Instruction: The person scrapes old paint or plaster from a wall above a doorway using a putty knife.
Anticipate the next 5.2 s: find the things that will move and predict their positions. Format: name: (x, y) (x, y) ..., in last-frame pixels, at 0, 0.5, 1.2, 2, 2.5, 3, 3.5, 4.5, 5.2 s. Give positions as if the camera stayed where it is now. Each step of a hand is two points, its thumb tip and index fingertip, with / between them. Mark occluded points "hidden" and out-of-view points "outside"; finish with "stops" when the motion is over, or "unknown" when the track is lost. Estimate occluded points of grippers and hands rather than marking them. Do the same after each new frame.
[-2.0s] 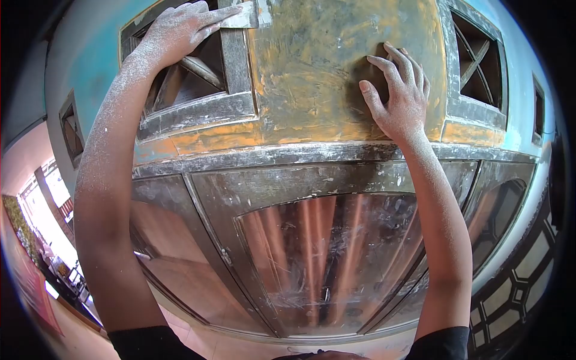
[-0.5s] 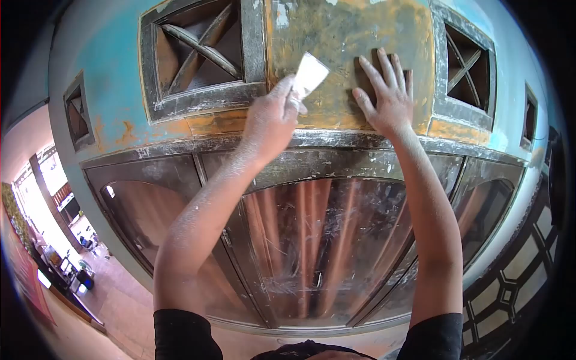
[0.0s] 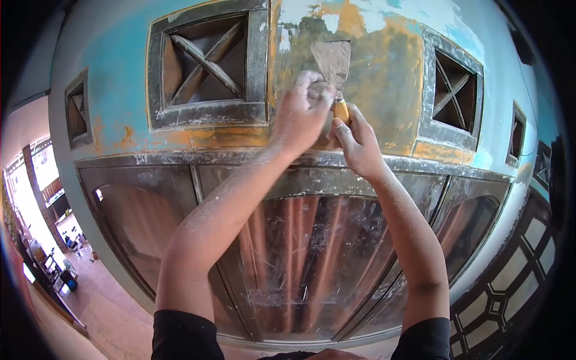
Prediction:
putty knife with yellow handle: (337, 84) (338, 46) (338, 36) (328, 41) (324, 41) (326, 40) (332, 44) (324, 54) (328, 53)
left hand: (328, 86)/(320, 78) (293, 74)/(294, 43) (268, 48)/(267, 26) (267, 51)/(264, 29) (267, 51)/(265, 30) (268, 51)/(267, 31) (267, 51)/(267, 31) stops
right hand: (332, 121)/(330, 108) (348, 67)/(354, 59) (350, 35)/(361, 37) (341, 40)/(350, 38) (340, 39)/(349, 34) (342, 39)/(348, 34) (347, 41)/(354, 38) (341, 48)/(349, 44) (341, 49)/(347, 46)

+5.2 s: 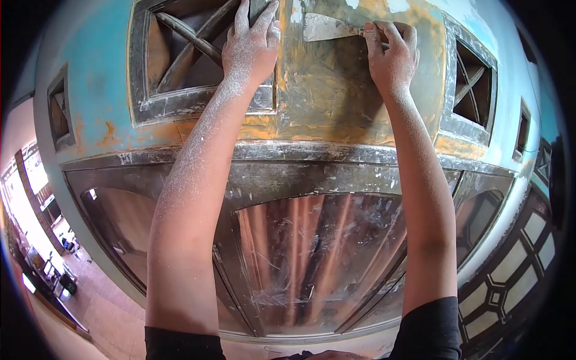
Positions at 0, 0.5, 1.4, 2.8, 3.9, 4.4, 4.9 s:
putty knife with yellow handle: (347, 31) (346, 30) (347, 30) (336, 12) (355, 12) (342, 14) (350, 14)
left hand: (273, 24)/(268, 3) (274, 23)/(269, 1) (272, 25)/(268, 1) (271, 26)/(270, 3) (279, 29)/outside (283, 32)/outside (285, 46)/(272, 10)
right hand: (364, 27)/(371, 25) (362, 22)/(370, 21) (364, 25)/(373, 22) (362, 15)/(379, 16) (381, 17)/(394, 17) (365, 20)/(382, 21) (372, 21)/(384, 20)

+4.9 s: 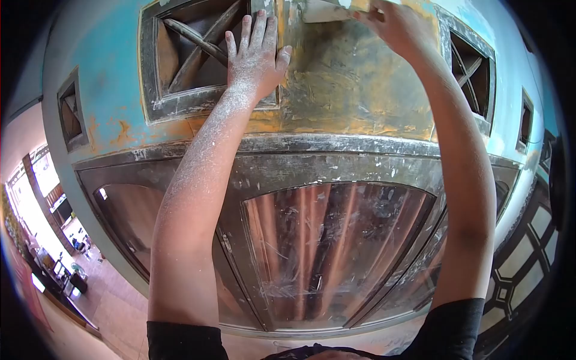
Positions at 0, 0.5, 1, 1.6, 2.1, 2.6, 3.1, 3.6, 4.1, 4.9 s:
putty knife with yellow handle: (343, 13) (323, 11) (354, 19) (372, 45) (372, 44) (383, 43) (381, 43) (362, 30) (370, 46) (424, 64)
left hand: (285, 47)/(271, 15) (285, 79)/(269, 42) (281, 111)/(270, 72) unknown
right hand: (363, 19)/(375, 17) (346, 16)/(362, 14) (361, 28)/(383, 41) (381, 55)/(389, 65) (380, 55)/(389, 63) (397, 63)/(393, 59) (390, 71)/(398, 53) (366, 56)/(370, 41) (371, 69)/(377, 54) (419, 93)/(429, 72)

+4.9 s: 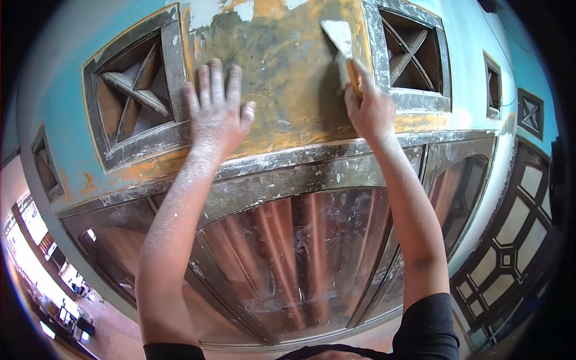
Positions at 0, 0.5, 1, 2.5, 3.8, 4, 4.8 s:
putty knife with yellow handle: (347, 54) outside outside (428, 3) (278, 46) (258, 54) (203, 33)
left hand: (243, 98)/(233, 61) (299, 37)/(290, 4) (301, 44)/(295, 11) (294, 62)/(298, 27) (288, 65)/(284, 53) (262, 75)/(250, 44) (202, 53)/(199, 35)
right hand: (348, 88)/(355, 61) (375, 2)/outside outside (428, 8)/(432, 6) (287, 85)/(288, 59) (284, 90)/(281, 70) (285, 94)/(285, 82)

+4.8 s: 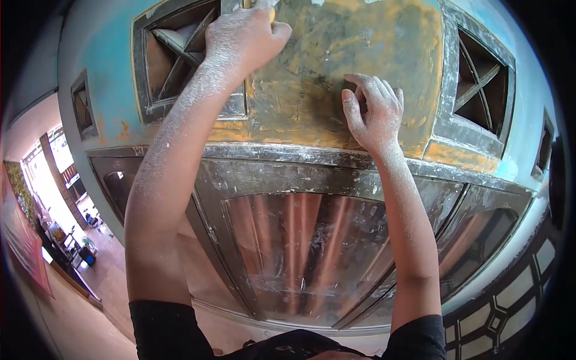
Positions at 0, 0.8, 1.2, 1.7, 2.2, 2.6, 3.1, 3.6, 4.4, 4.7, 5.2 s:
putty knife with yellow handle: (267, 7) (245, 7) outside outside outside outside outside outside outside outside outside
left hand: (264, 28)/(263, 8) (246, 24)/outside (248, 16)/outside (263, 3)/outside outside outside outside outside outside outside outside
right hand: (345, 93)/(348, 79) (346, 98)/(348, 86) (361, 78)/(364, 58) (381, 61)/(389, 41) (368, 57)/(380, 25) (361, 59)/(371, 25) (373, 30)/outside (376, 34)/(381, 5) (376, 35)/(381, 6) (379, 36)/(383, 7) (394, 42)/(405, 16)

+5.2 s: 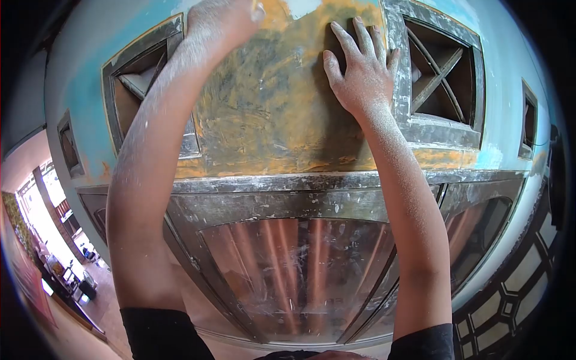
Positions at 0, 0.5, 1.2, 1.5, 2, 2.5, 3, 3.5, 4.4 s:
putty knife with yellow handle: (256, 4) (286, 14) (282, 26) (271, 46) (198, 53) (197, 34) hidden hidden (240, 33)
left hand: (252, 11)/outside (286, 35)/(283, 6) (285, 56)/(280, 20) (263, 86)/(265, 50) (207, 79)/(199, 49) (197, 43)/(189, 24) (199, 1)/outside outside (238, 67)/(232, 43)

